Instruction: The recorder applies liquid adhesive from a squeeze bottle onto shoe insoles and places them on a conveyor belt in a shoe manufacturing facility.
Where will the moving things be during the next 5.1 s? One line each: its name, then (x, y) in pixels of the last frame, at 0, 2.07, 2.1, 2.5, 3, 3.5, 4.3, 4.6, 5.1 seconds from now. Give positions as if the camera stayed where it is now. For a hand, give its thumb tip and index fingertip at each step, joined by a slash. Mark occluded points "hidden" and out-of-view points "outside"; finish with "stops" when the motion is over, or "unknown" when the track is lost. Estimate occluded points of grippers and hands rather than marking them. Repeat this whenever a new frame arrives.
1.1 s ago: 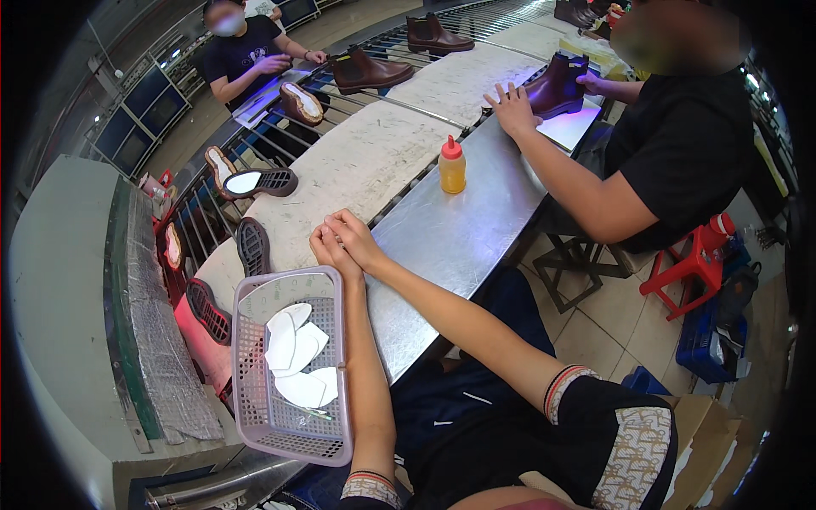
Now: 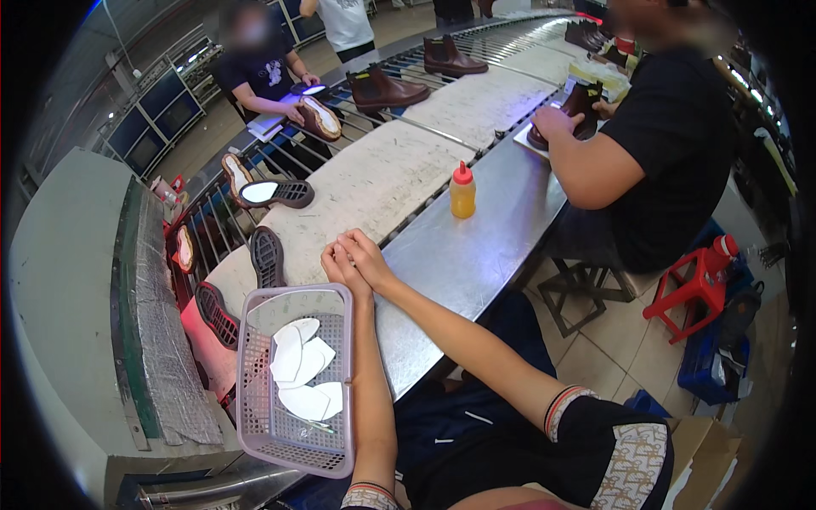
black rubber shoe sole: (267, 259) (273, 264) (273, 263) (302, 281) (343, 295) (363, 304) (381, 331) (382, 314) (384, 302)
left hand: (334, 247)/(339, 243) (290, 265)/(263, 264) (295, 266)/(266, 264) (312, 268)/(300, 278) (461, 455)/(457, 426) outside outside outside outside
right hand: (342, 237)/(339, 245) (337, 249)/(338, 258) (337, 248)/(338, 258) (342, 236)/(340, 246) (339, 272)/(320, 268) (369, 276)/(348, 284) (387, 300)/(375, 299) (389, 283)/(381, 284) (392, 275)/(382, 277)

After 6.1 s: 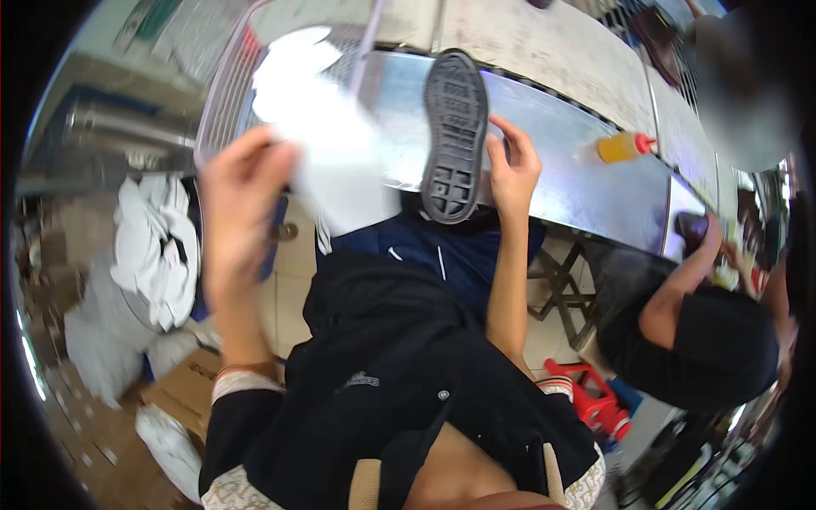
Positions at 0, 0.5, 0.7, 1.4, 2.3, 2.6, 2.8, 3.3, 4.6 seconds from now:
black rubber shoe sole: (454, 135) (467, 142) (467, 142) (467, 142) (467, 142) (467, 142) (467, 142) (467, 142) (481, 44)
white forefoot insole pad: (331, 153) (512, 101) (489, 114) (489, 130) (477, 113) (475, 96) (474, 92) (470, 93) (484, 17)
red-capped glue squeeze bottle: (622, 148) (618, 148) (624, 134) (571, 157) (618, 170) (609, 177) (608, 179) (618, 170) (623, 146)
left hand: (290, 145)/(300, 132) (494, 103)/(486, 87) (477, 121)/(479, 98) (465, 80)/(515, 104) (489, 92)/(458, 65) (490, 71)/(456, 47) (478, 82)/(449, 51) (467, 112)/(451, 64) (499, 106)/(494, 59)
right hand: (493, 140)/(494, 124) (592, 145)/(629, 161) (606, 128)/(621, 135) (579, 180)/(583, 128) (625, 192)/(614, 164) (616, 187)/(605, 163) (618, 188)/(605, 166) (608, 162)/(615, 160) (605, 137)/(629, 141)

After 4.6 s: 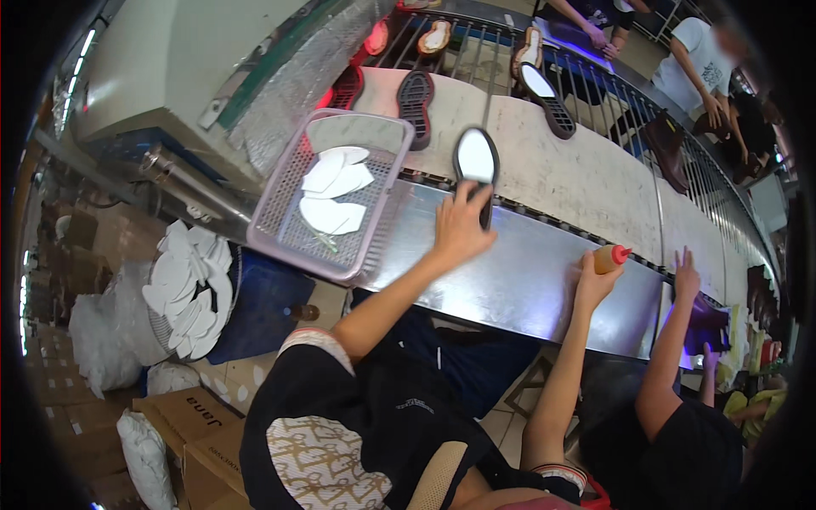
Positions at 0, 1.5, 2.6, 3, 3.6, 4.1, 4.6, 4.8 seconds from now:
black rubber shoe sole: (477, 176) (450, 87) (471, 84) stops
black rubber shoe sole: (414, 110) (414, 110) (395, 85) (482, 223) (490, 243) stops
white forefoot insole pad: (476, 154) (440, 64) (461, 64) stops
white forefoot insole pad: hidden hidden hidden hidden hidden (182, 301) (165, 282) (263, 242)
red-capped glue squeeze bottle: (608, 259) (609, 260) (605, 248) (604, 246) (618, 243) (616, 247) (601, 250) (605, 251)
left hand: (490, 231)/(489, 188) (460, 82)/(454, 66) (421, 77)/(417, 69) (475, 257)/(478, 243) (202, 288)/(201, 277) (182, 307)/(182, 306) (151, 285)/(152, 285) (239, 240)/(243, 224)
right hand: (592, 252)/(616, 253) (592, 252)/(613, 254) (589, 243)/(607, 247) (589, 241)/(607, 245) (593, 235)/(617, 240) (592, 240)/(616, 242) (583, 240)/(597, 244) (583, 247)/(605, 251)

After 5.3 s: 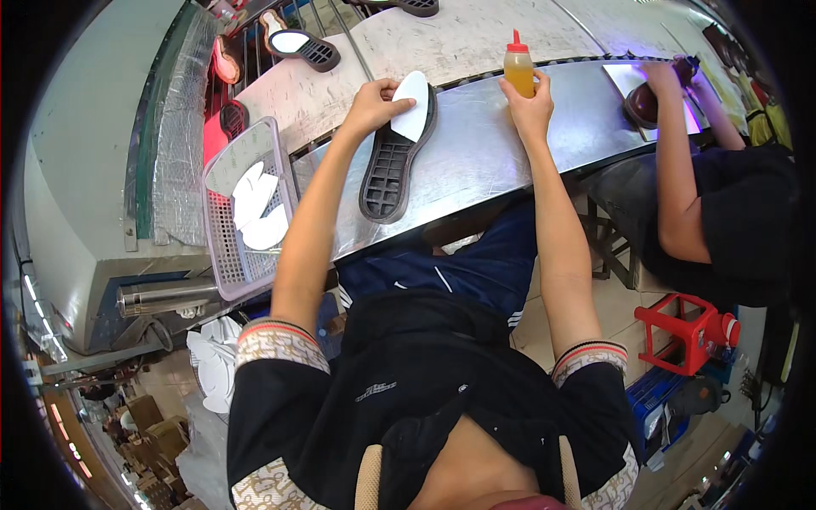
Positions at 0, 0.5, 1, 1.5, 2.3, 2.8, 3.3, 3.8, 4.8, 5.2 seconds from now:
black rubber shoe sole: (396, 153) (396, 153) (396, 153) (396, 153) (396, 153) (396, 153) (407, 155) (412, 158) (253, 123) (255, 122)
white forefoot insole pad: (409, 106) (377, 158) (343, 185) (373, 146) (414, 113) (414, 114) (408, 114) (418, 111) (248, 98) (249, 106)
red-capped glue squeeze bottle: (519, 70) (472, 126) (355, 112) (556, 102) (548, 117) (547, 104) (545, 93) (548, 98) (555, 102) (553, 103)
left hand: (414, 99)/(406, 95) (372, 135)/(394, 119) (325, 144)/(371, 122) (398, 127)/(384, 106) (414, 128)/(407, 111) (408, 136)/(407, 127) (399, 153)/(401, 140) (441, 162)/(432, 117) (265, 107)/(248, 100) (263, 58)/(235, 62)
right hand: (502, 82)/(528, 77) (482, 136)/(481, 97) (350, 109)/(358, 54) (547, 98)/(550, 91) (529, 114)/(543, 106) (526, 98)/(552, 96) (519, 89)/(553, 95) (524, 89)/(557, 97) (533, 95)/(561, 102) (531, 101)/(555, 102)

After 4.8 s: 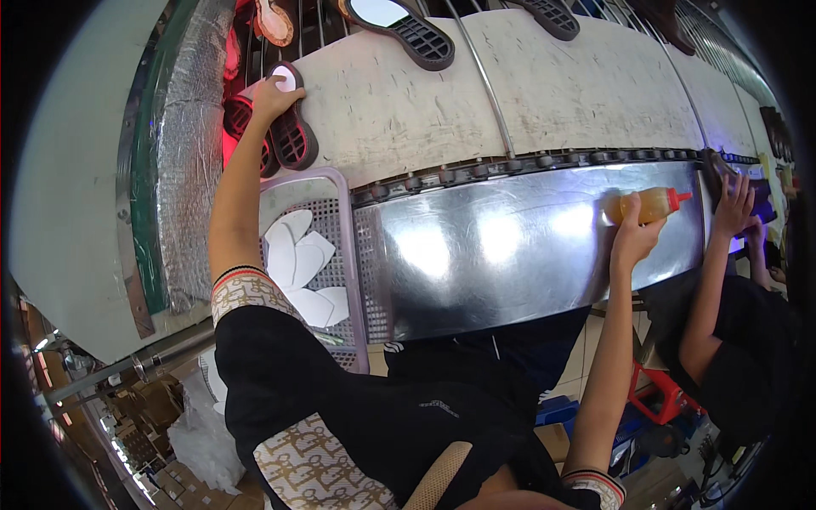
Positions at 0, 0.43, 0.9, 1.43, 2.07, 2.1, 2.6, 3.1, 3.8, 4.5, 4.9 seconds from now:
red-capped glue squeeze bottle: (650, 205) (649, 208) (651, 213) (645, 204) (642, 200) (643, 199) (640, 199) (640, 198) (637, 196) stops
brown boot upper with white underside: (273, 22) (274, 7) (273, 8) (266, 33) (272, 20) (273, 20) (269, 35) (266, 31) (265, 33) (307, 29) (265, 26)
left hand: (304, 93)/(281, 78) (306, 26)/(267, 25) (299, 22)/(260, 39) (271, 43)/(245, 54) (292, 29)/(257, 32) (295, 29)/(258, 32) (284, 42)/(257, 49) (274, 25)/(254, 39) (283, 42)/(220, 40) (310, 61)/(278, 24) (280, 36)/(245, 43)
right hand: (635, 193)/(653, 202) (631, 200)/(649, 202) (633, 206)/(647, 211) (627, 198)/(647, 203) (622, 193)/(643, 201) (622, 193)/(643, 201) (619, 192)/(639, 201) (619, 193)/(639, 199) (615, 190)/(637, 202) stops

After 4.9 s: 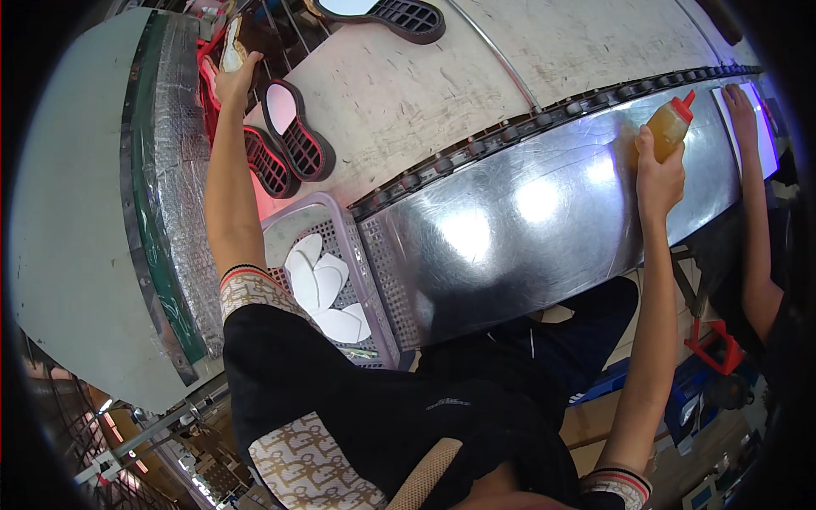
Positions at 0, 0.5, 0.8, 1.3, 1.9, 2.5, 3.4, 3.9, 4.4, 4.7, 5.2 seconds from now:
left hand: (260, 56)/(227, 74) (234, 72)/(231, 86) (227, 65)/(223, 85) (255, 44)/(220, 59) (271, 39)/(237, 53) (241, 66)/(239, 81) (266, 44)/(249, 68) (283, 54)/(236, 76) (264, 44)/(253, 65) (261, 40)/(243, 53) (249, 34)/(253, 46)

